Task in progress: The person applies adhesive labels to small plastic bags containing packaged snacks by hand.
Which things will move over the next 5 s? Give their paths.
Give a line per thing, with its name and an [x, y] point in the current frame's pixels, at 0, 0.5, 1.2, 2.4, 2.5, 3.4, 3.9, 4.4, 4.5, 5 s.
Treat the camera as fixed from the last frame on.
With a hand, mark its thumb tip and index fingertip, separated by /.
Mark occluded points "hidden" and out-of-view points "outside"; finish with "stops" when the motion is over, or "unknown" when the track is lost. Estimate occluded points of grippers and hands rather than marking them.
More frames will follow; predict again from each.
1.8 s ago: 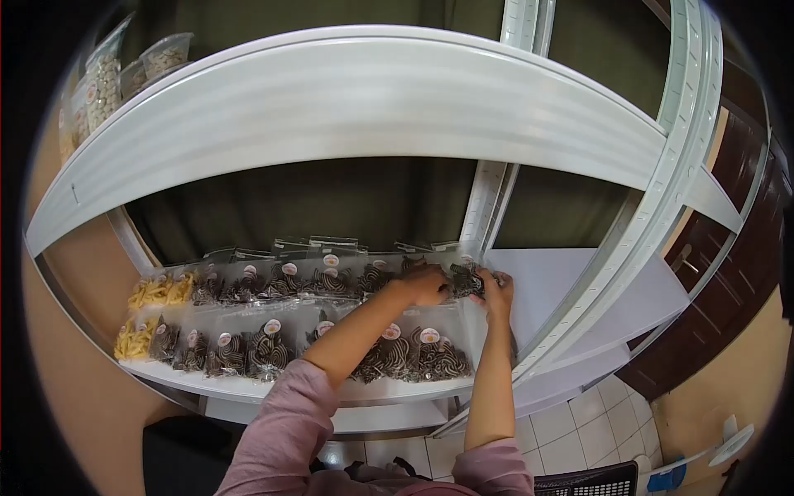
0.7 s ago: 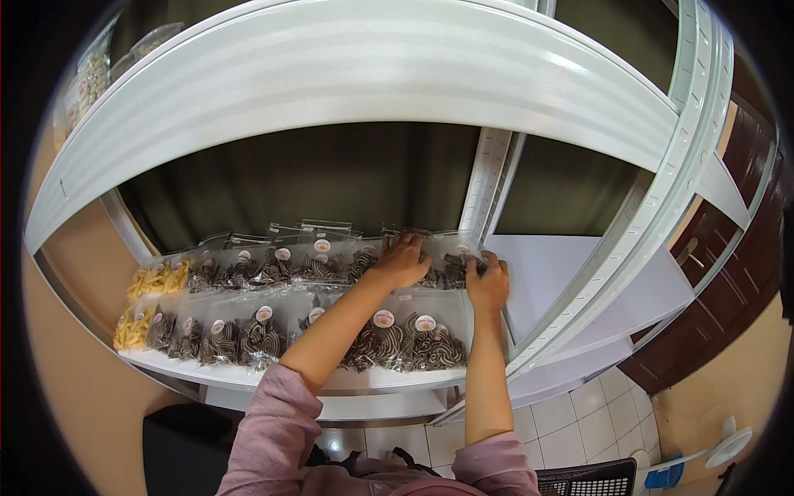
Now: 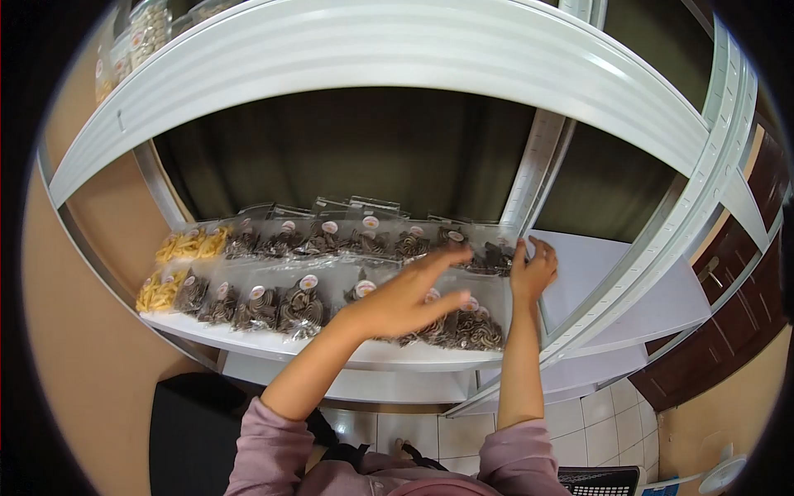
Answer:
left hand: [466, 299]/[471, 258] [294, 443]/[310, 419] [291, 443]/[295, 434] [270, 493]/[236, 460] [269, 494]/[238, 461] [260, 491]/[232, 461] [256, 494]/[229, 463] [252, 490]/[225, 463] [251, 489]/[223, 462] [263, 493]/[230, 461]
right hand: [520, 242]/[531, 239] [341, 238]/[359, 217] [370, 269]/[384, 244] [504, 265]/[507, 248] [481, 251]/[480, 236] [326, 235]/[332, 232] [260, 237]/[273, 230] [186, 266]/[197, 261] [177, 283]/[190, 279] [199, 309]/[224, 301]

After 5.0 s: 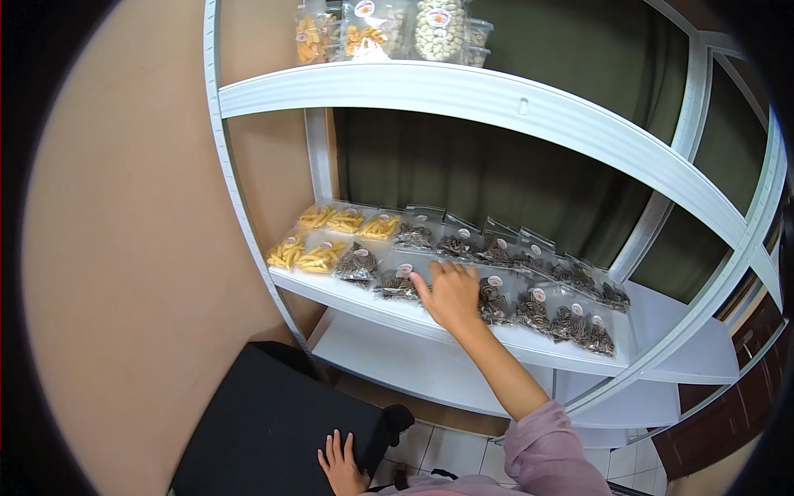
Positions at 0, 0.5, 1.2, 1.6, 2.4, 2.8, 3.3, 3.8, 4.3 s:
left hand: [367, 473]/[350, 435] [370, 475]/[353, 440] [370, 478]/[354, 441] [369, 476]/[353, 440] [340, 487]/[305, 468] unknown
right hand: [412, 278]/[431, 278] [491, 309]/[508, 298] [564, 333]/[582, 323] [586, 359]/[612, 343] outside outside outside unknown

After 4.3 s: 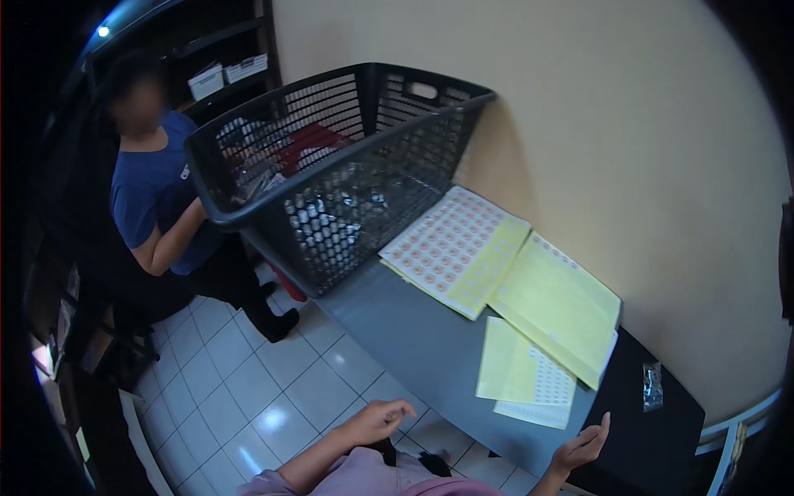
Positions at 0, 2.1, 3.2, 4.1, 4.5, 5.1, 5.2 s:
clear zip bag of dark swirl snacks: hidden [332, 13] [523, 313] [523, 297] [522, 301] [515, 304] [515, 305]
left hand: [404, 421]/[414, 417] [311, 374]/[306, 350] [525, 292]/[524, 294] [534, 294]/[545, 263] [534, 294]/[538, 261] [526, 294]/[527, 254] [522, 293]/[525, 252]
right hand: [596, 428]/[603, 416] [369, 44]/[351, 17] [550, 305]/[548, 300] [538, 297]/[544, 294] [538, 298]/[544, 294] [541, 303]/[542, 296] [544, 306]/[543, 299]

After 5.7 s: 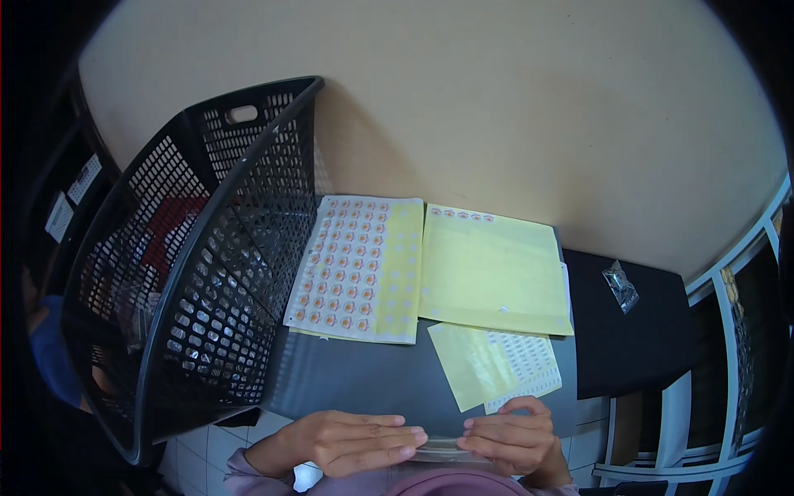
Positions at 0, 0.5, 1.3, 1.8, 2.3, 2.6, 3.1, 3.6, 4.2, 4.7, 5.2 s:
clear zip bag of dark swirl snacks: [439, 449] [414, 426] [443, 318] [463, 301] [466, 302] [467, 303] [470, 305] [491, 335] [497, 357] [505, 362] [473, 350]
small white label: hidden hidden hidden hidden hidden hidden hidden [543, 339] [486, 352] [491, 351] [467, 333]
left hand: [393, 452]/[414, 440] [378, 431]/[356, 411] [433, 341]/[449, 335] [453, 317]/[466, 318] [455, 319]/[470, 321] [456, 320]/[469, 321] [459, 319]/[471, 319] [485, 356]/[481, 314] [495, 394]/[487, 340] [494, 402]/[492, 344] [474, 386]/[463, 328]
right hand: [470, 446]/[461, 443] [453, 429]/[442, 424] [503, 353]/[513, 341] [489, 346]/[509, 332] [492, 343]/[506, 330] [492, 343]/[503, 334] [496, 343]/[499, 340] [538, 344]/[539, 341] [491, 358]/[496, 351] [491, 361]/[501, 355] [470, 340]/[480, 340]

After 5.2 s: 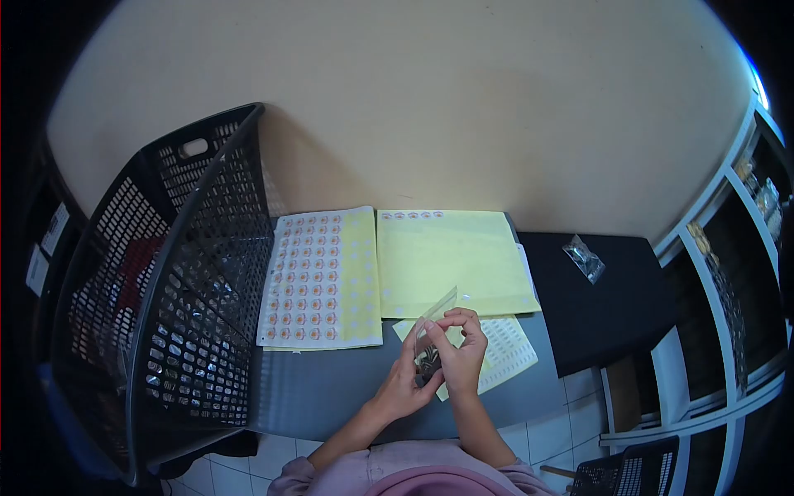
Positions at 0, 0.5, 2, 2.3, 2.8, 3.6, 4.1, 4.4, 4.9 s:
clear zip bag of dark swirl snacks: [433, 337] [453, 328] [416, 306] [416, 306] [416, 306] [418, 298] [444, 288] stops
small white label: [424, 322] [434, 309] hidden hidden hidden hidden hidden hidden hidden
round white and orange sticker: [438, 215] [438, 215] [438, 215] [438, 215] [438, 215] [441, 210] [446, 201] [450, 203] hidden
left hand: [443, 373]/[418, 317] [453, 360]/[436, 307] [412, 325]/[405, 303] unknown
right hand: [428, 328]/[438, 327] [468, 306]/[485, 304] [435, 224]/[439, 214] [436, 223]/[439, 213] [439, 221]/[443, 210] [445, 214]/[447, 204] [457, 197]/[452, 188] stops

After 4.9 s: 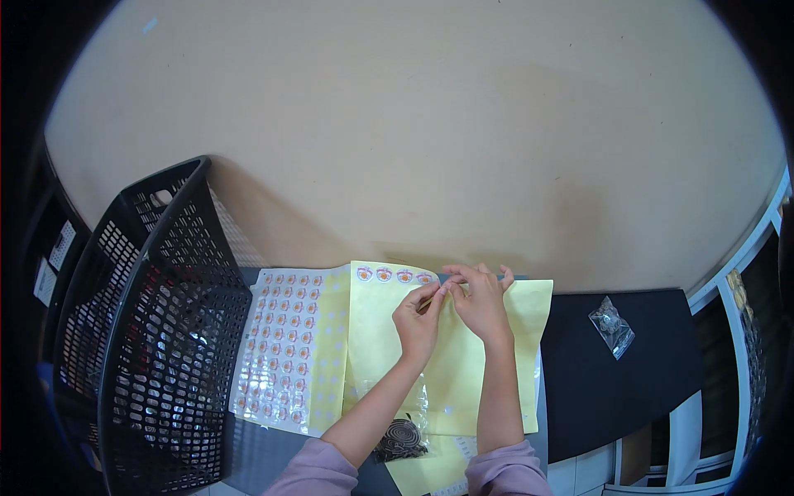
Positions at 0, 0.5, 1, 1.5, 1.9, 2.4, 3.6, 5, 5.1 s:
round white and orange sticker: hidden hidden hidden hidden hidden [454, 297] [445, 283] [436, 287] [435, 287]
left hand: [442, 291]/[437, 284] [438, 288]/[435, 283] [444, 291]/[437, 284] [441, 292]/[441, 289] [445, 295]/[437, 286] [450, 305]/[445, 293] [446, 297]/[446, 293] [433, 289]/[432, 289] [430, 288]/[430, 287]

